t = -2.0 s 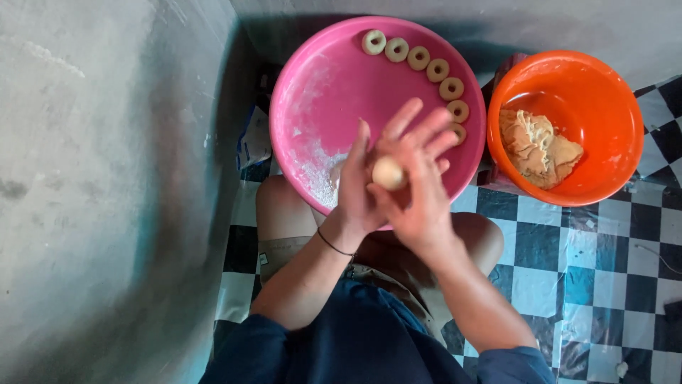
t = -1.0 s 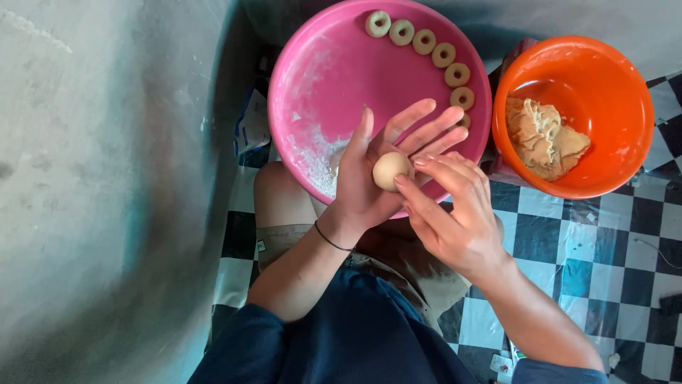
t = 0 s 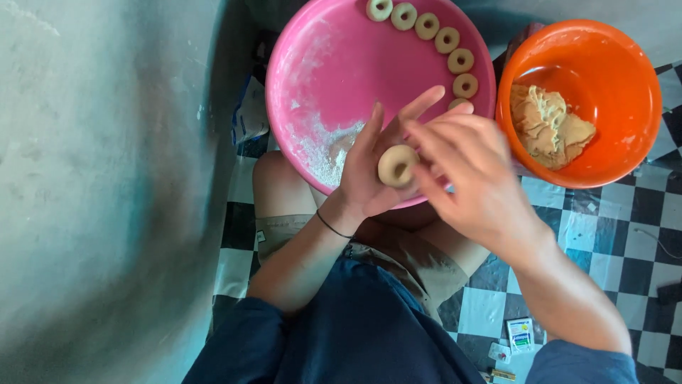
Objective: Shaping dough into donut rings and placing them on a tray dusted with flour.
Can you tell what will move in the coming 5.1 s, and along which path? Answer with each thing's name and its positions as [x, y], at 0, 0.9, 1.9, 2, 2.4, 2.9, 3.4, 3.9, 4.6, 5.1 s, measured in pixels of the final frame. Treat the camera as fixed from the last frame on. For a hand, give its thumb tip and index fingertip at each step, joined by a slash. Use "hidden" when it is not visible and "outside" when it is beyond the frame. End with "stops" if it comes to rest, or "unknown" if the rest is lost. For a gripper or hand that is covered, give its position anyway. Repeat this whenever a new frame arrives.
small round piece of pale dough: [399, 166] [338, 131] [369, 146] [371, 148] [374, 150] [386, 164] [397, 156] [391, 159] stops
left hand: [380, 106]/[439, 93] [346, 124]/[347, 85] [352, 117]/[388, 99] [355, 120]/[389, 103] [358, 118]/[395, 102] [377, 140]/[398, 117] [396, 170]/[396, 150] [390, 168]/[388, 154] [390, 169]/[390, 160] [375, 154]/[380, 157]
right hand: [423, 169]/[411, 132] [397, 160]/[391, 145] [381, 169]/[369, 149] [385, 168]/[372, 154] [395, 161]/[394, 153] [395, 171]/[396, 142] [396, 161]/[393, 137] [392, 169]/[381, 135] [392, 169]/[386, 143] [394, 165]/[385, 140]

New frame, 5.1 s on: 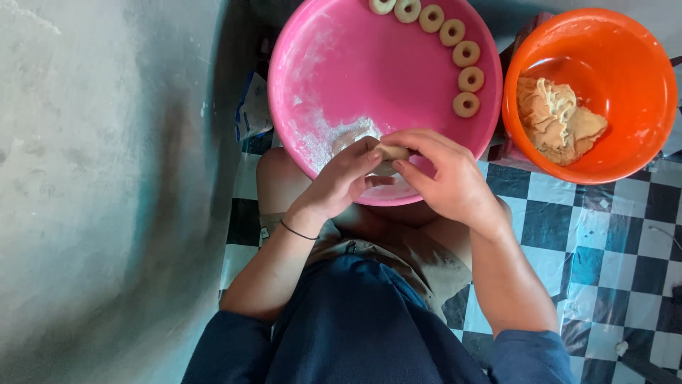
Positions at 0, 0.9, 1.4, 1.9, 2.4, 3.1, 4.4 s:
small round piece of pale dough: [391, 157] [397, 147] [394, 157] [401, 165] [411, 163] [411, 165] [406, 149]
left hand: [377, 153]/[384, 156] [373, 142]/[387, 150] [380, 149]/[387, 160] [394, 155]/[398, 169] [404, 164]/[414, 176] [398, 164]/[421, 166] [371, 118]/[414, 132]
right hand: [397, 164]/[387, 138] [396, 155]/[403, 124] [397, 156]/[392, 136] [409, 164]/[400, 149] [419, 176]/[416, 146] [418, 171]/[412, 149] [399, 162]/[411, 140]

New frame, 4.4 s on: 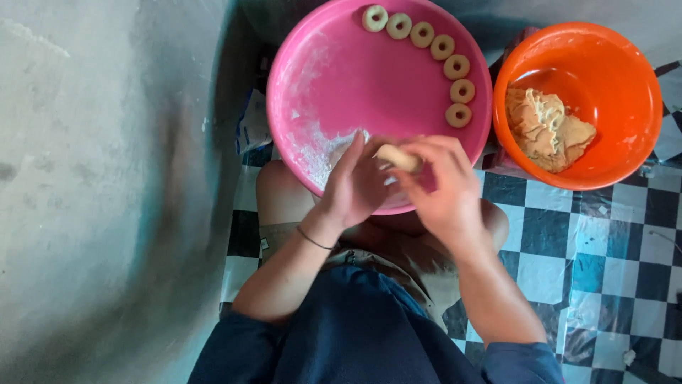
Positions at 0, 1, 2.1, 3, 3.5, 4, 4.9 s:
small round piece of pale dough: [397, 158] [376, 161] [367, 177] [384, 164] [402, 153] [403, 164] [394, 161]
left hand: [363, 129]/[404, 142] [367, 139]/[397, 134] [357, 142]/[380, 137] [381, 150]/[402, 132] [382, 152]/[408, 132] [398, 164]/[412, 133] [386, 131]/[412, 136]
right hand: [391, 171]/[401, 149] [373, 192]/[377, 169] [399, 185]/[396, 175] [383, 204]/[381, 170] [402, 188]/[393, 157] [404, 204]/[391, 164] [445, 187]/[438, 168]

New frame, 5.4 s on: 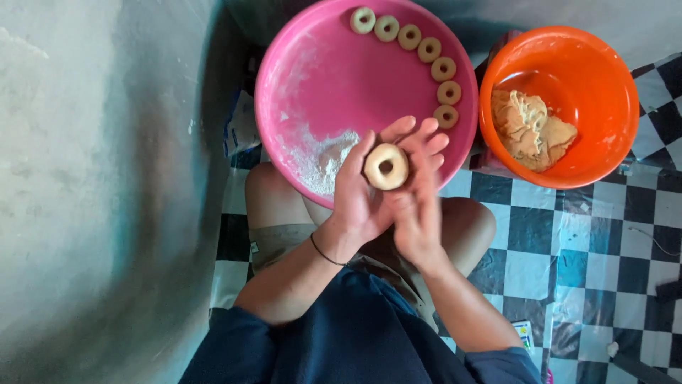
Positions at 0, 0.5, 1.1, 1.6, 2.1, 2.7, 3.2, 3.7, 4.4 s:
small round piece of pale dough: [386, 166] [386, 163] [400, 168] [392, 175] [372, 163] [381, 168] [368, 157] [373, 165] [375, 163]
left hand: [374, 133]/[412, 116] [374, 137]/[411, 126] [394, 156]/[417, 148] [394, 151]/[408, 156] [367, 130]/[393, 140] [347, 129]/[390, 123] [350, 132]/[379, 113] [368, 146]/[393, 137] [375, 141]/[395, 135]
right hand: [396, 190]/[414, 144] [380, 197]/[386, 171] [394, 195]/[391, 176] [380, 199]/[379, 177] [407, 193]/[395, 172] [376, 181]/[386, 161] [353, 215]/[364, 165] [372, 205]/[370, 171] [366, 204]/[370, 170]

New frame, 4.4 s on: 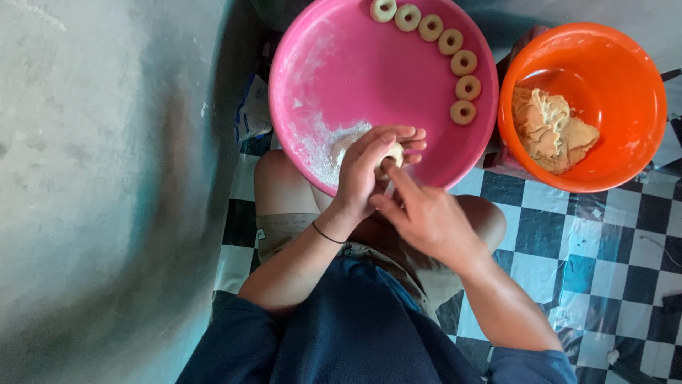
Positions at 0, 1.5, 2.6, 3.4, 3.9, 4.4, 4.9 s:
small round piece of pale dough: [388, 159] [382, 154] [389, 181] [418, 193] [422, 188] [421, 195] [421, 201]
left hand: [389, 137]/[409, 132] [375, 132]/[398, 133] [388, 149]/[401, 130] [437, 230]/[446, 167] [440, 217]/[443, 167] [443, 224]/[439, 180] [439, 238]/[443, 194]
right hand: [377, 200]/[382, 166] [378, 188]/[381, 156] [378, 192]/[393, 166] [442, 193]/[449, 149] [443, 189]/[441, 154] [449, 186]/[443, 158] [434, 194]/[436, 159]

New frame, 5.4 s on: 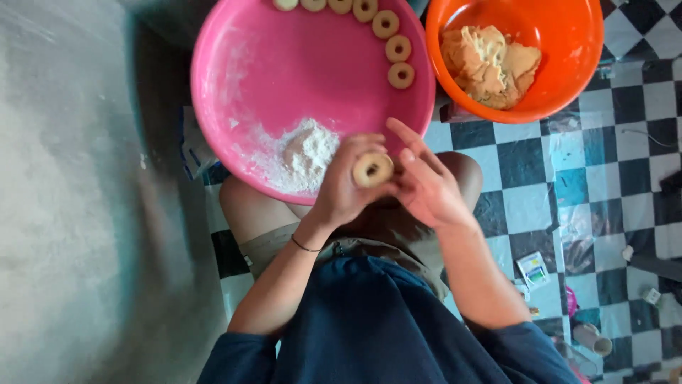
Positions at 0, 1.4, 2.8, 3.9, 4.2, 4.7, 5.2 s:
small round piece of pale dough: [372, 170] [360, 172] [359, 169] [358, 179] [354, 174] [352, 177] [404, 101]
left hand: [405, 194]/[388, 148] [340, 134]/[372, 124] [360, 143]/[359, 109] [370, 204]/[362, 151] [372, 198]/[357, 150] [364, 199]/[349, 148] [354, 204]/[352, 172]
right hand: [414, 155]/[401, 126] [374, 168]/[373, 143] [363, 172]/[366, 149] [369, 173]/[363, 167] [369, 168]/[355, 155] [361, 168]/[352, 163] [397, 104]/[404, 83]

